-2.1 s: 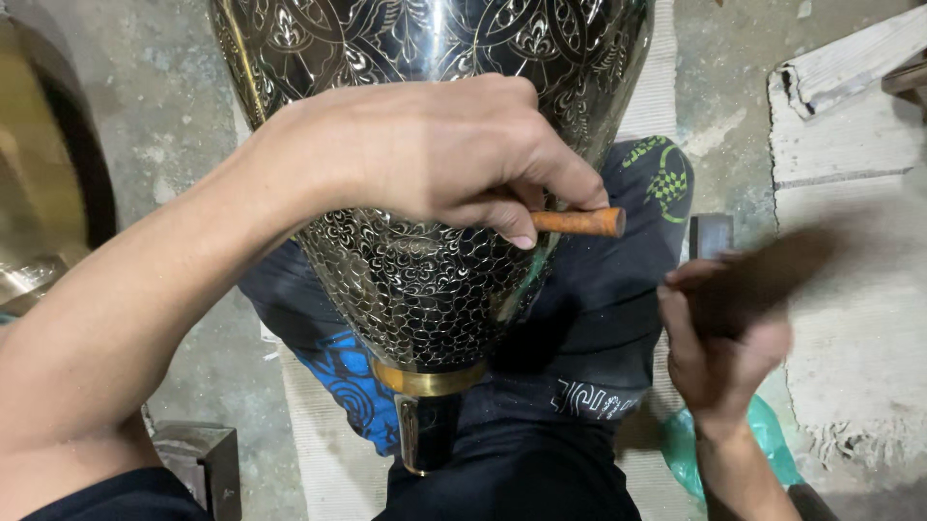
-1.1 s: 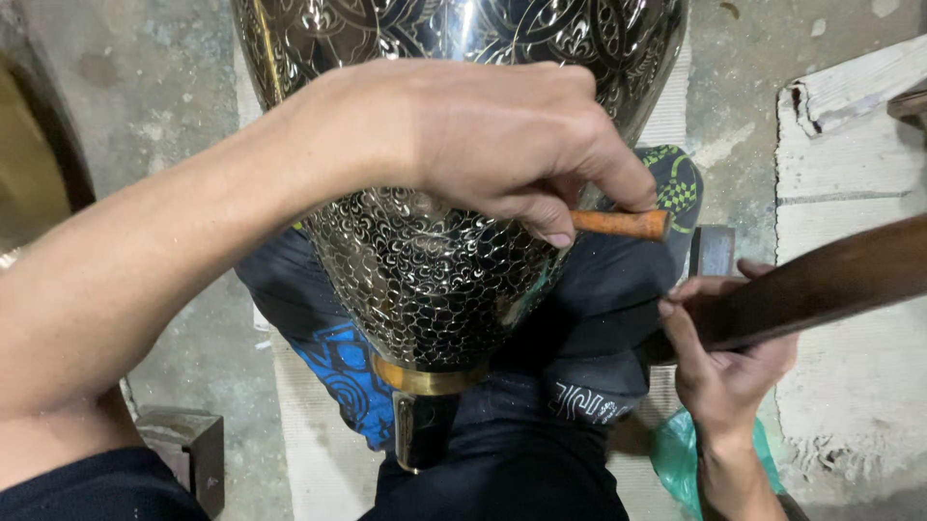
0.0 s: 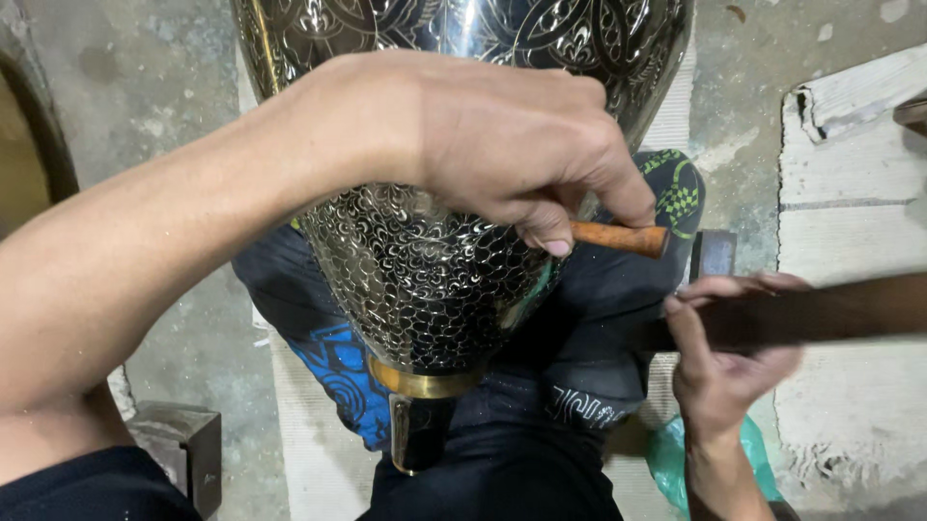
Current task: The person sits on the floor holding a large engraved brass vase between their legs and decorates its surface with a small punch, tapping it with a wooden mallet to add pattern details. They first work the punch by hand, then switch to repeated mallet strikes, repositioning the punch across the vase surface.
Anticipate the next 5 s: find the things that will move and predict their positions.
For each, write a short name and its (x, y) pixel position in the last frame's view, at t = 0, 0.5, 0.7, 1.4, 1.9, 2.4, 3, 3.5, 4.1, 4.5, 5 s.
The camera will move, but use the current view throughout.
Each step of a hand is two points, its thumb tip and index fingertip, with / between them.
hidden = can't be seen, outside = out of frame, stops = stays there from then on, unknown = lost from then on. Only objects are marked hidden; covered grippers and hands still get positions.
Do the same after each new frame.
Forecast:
orange-handled metal punch: (618, 237) (620, 235) (621, 233) (626, 224) (627, 215) (628, 225) (623, 231) (622, 234) (616, 235) (614, 232) (622, 212)
dark wooden mallet stick: (811, 314) (707, 283) (711, 289) (833, 329) (674, 255) (705, 287) (696, 283) (793, 303) (806, 318) (801, 314) (814, 328)
left hand: (566, 260)/(618, 230) (560, 254)/(626, 228) (570, 261)/(622, 226) (576, 256)/(637, 208) (589, 243)/(619, 220) (578, 250)/(631, 213) (573, 250)/(624, 223) (564, 246)/(626, 228) (567, 257)/(611, 229) (571, 256)/(626, 226) (588, 248)/(623, 199)
right hand: (672, 293)/(745, 271) (679, 297)/(720, 272) (681, 299)/(717, 279) (699, 298)/(753, 281) (645, 312)/(670, 266) (662, 306)/(683, 289) (673, 308)/(709, 278) (678, 305)/(742, 273) (684, 308)/(754, 277) (686, 309)/(740, 276) (690, 320)/(758, 285)

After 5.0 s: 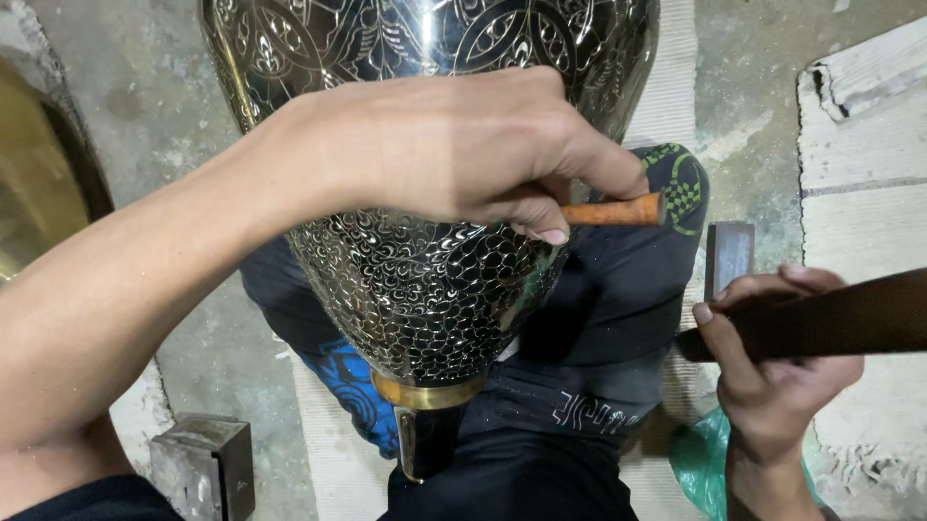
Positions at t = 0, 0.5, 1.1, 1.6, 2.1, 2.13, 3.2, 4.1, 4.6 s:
dark wooden mallet stick: (840, 318) (781, 294) (665, 254) (860, 262) (763, 293) (730, 257) (871, 275) (751, 284) (865, 310)
left hand: (578, 252)/(612, 199) (567, 247)/(617, 213) (560, 244)/(610, 215) (573, 246)/(637, 195) (577, 247)/(596, 204) (575, 245)/(592, 205) (570, 256)/(675, 216) (575, 254)/(660, 219) (572, 248)/(656, 209)
right hand: (706, 315)/(777, 276) (689, 304)/(713, 293) (654, 321)/(691, 255) (728, 282)/(777, 261) (704, 301)/(745, 260) (709, 295)/(752, 259) (717, 283)/(782, 253) (723, 309)/(763, 254) (712, 299)/(785, 266)

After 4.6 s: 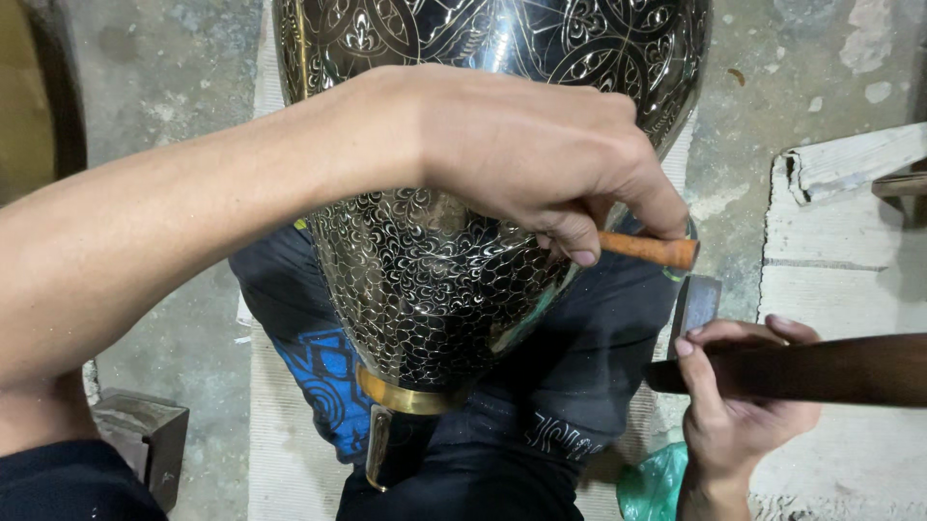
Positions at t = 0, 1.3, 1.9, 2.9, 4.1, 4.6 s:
orange-handled metal punch: (643, 247) (456, 162) (509, 169) (514, 129) (514, 134) (526, 152)
dark wooden mallet stick: (818, 370) (723, 231) outside (773, 110) (773, 77) (803, 106)
left hand: (587, 272)/(670, 249) (498, 177)/(461, 134) (530, 182)/(501, 140) (536, 159)/(507, 88) (541, 161)/(487, 83) (541, 160)/(513, 91)
right hand: (686, 342)/(755, 321) (656, 322)/(678, 298) (919, 237)/outside outside/(926, 91) outside outside

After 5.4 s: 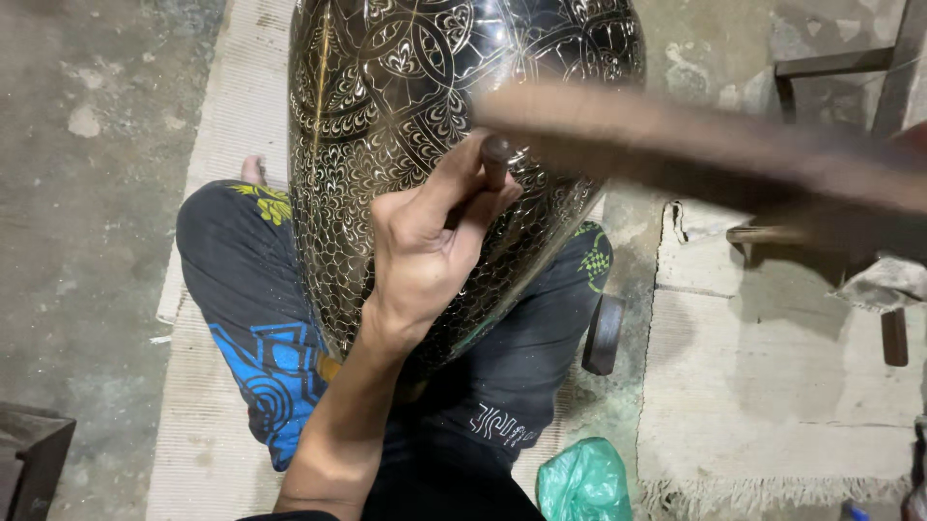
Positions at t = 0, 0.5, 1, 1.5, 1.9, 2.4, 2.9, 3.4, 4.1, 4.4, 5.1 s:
orange-handled metal punch: (495, 162) (494, 176) (444, 132) (548, 204) (537, 221) (539, 233) (537, 224) (535, 225) (541, 222) (548, 220) (557, 218)
dark wooden mallet stick: (702, 156) (682, 174) (719, 201) (617, 294) (708, 312) (734, 360) (597, 292) (724, 280) (735, 369) (731, 344) (751, 361)
left hand: (497, 188)/(489, 126) (505, 189)/(498, 149) (484, 159)/(476, 119) (529, 241)/(575, 189) (518, 252)/(561, 207) (513, 262)/(558, 226) (512, 257)/(553, 208) (515, 260)/(555, 208) (519, 252)/(563, 207) (527, 252)/(581, 201) (536, 253)/(581, 205)
right hand: (795, 240)/(778, 162) (799, 253)/(787, 174) (800, 308)/(810, 237) (599, 369)/(633, 328) (638, 363)/(682, 340) (629, 375)/(672, 356) (614, 367)/(642, 321) (649, 371)/(686, 329) (655, 365)/(700, 342) (657, 367)/(701, 340) (675, 365)/(717, 344)

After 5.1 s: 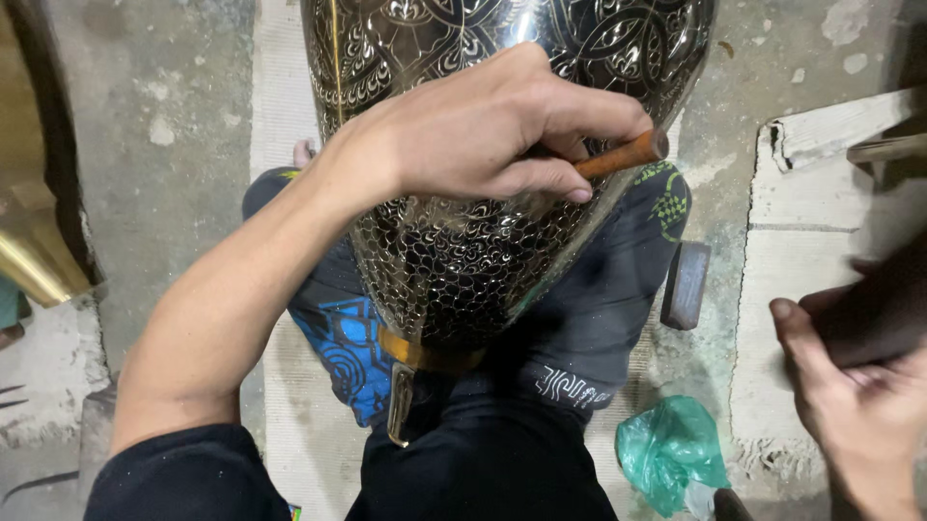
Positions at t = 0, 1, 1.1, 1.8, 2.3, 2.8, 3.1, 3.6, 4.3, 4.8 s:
orange-handled metal punch: (617, 158) (587, 120) (591, 131) (598, 139) (598, 136) (596, 139) (607, 132) (620, 128) (629, 126) (578, 95)
dark wooden mallet stick: (884, 304) (750, 179) (892, 232) (724, 180) (784, 193) (768, 202) (913, 265) (872, 235) (812, 193) (780, 173)
left hand: (595, 201)/(645, 139) (575, 172)/(604, 105) (572, 173)/(609, 108) (580, 182)/(612, 118) (581, 180)/(622, 112) (579, 177)/(615, 104) (584, 179)/(619, 107) (591, 172)/(632, 101) (604, 169)/(647, 104) (584, 135)/(601, 57)
right hand: (777, 313)/(834, 286) (799, 277)/(817, 250) (805, 278)/(817, 281) (790, 289)/(812, 234) (824, 296)/(828, 264) (834, 300)/(834, 294) (854, 283)/(844, 289) (857, 289)/(867, 295) (863, 300)/(878, 278) (840, 260)/(860, 199)

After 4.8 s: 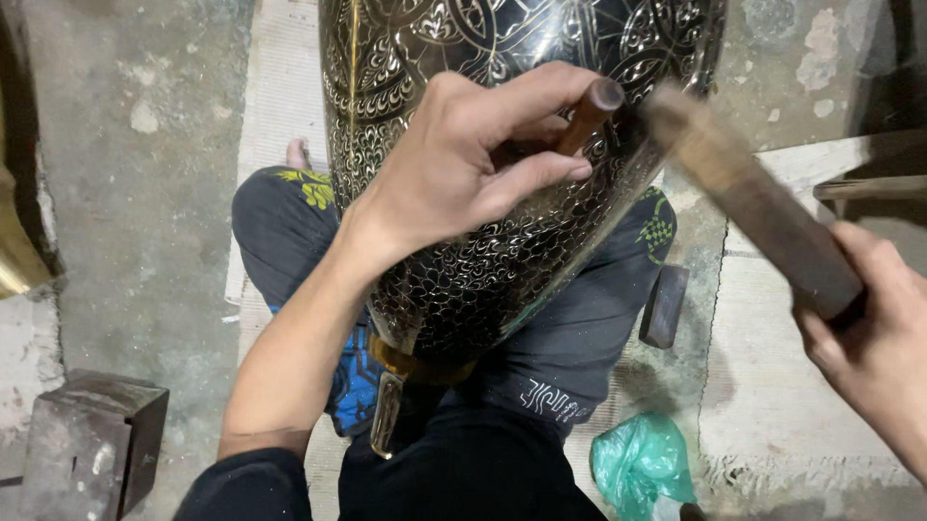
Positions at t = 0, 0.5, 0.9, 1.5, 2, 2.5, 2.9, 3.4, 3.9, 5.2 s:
orange-handled metal punch: (585, 120) (592, 127) (589, 119) (596, 118) (599, 117) (593, 126) (591, 127) (544, 109) (665, 125) (628, 167)
dark wooden mallet stick: (756, 205) (804, 110) (780, 173) (888, 165) (921, 115) (799, 165) (792, 170) (706, 241) (726, 270) (732, 284)
left hand: (587, 159)/(610, 87) (585, 168)/(612, 102) (592, 164)/(608, 85) (582, 160)/(605, 80) (585, 164)/(614, 82) (571, 164)/(609, 94) (575, 169)/(598, 98) (554, 148)/(565, 85) (637, 165)/(699, 92) (592, 201)/(659, 145)
right hand: (806, 289)/(826, 235) (843, 282)/(858, 228) (842, 284)/(861, 230) (851, 297)/(873, 246) (852, 304)/(876, 254) (844, 316)/(871, 268) (835, 323)/(865, 275) (747, 343)/(773, 280) (626, 330)/(660, 310) (685, 330)/(727, 308)

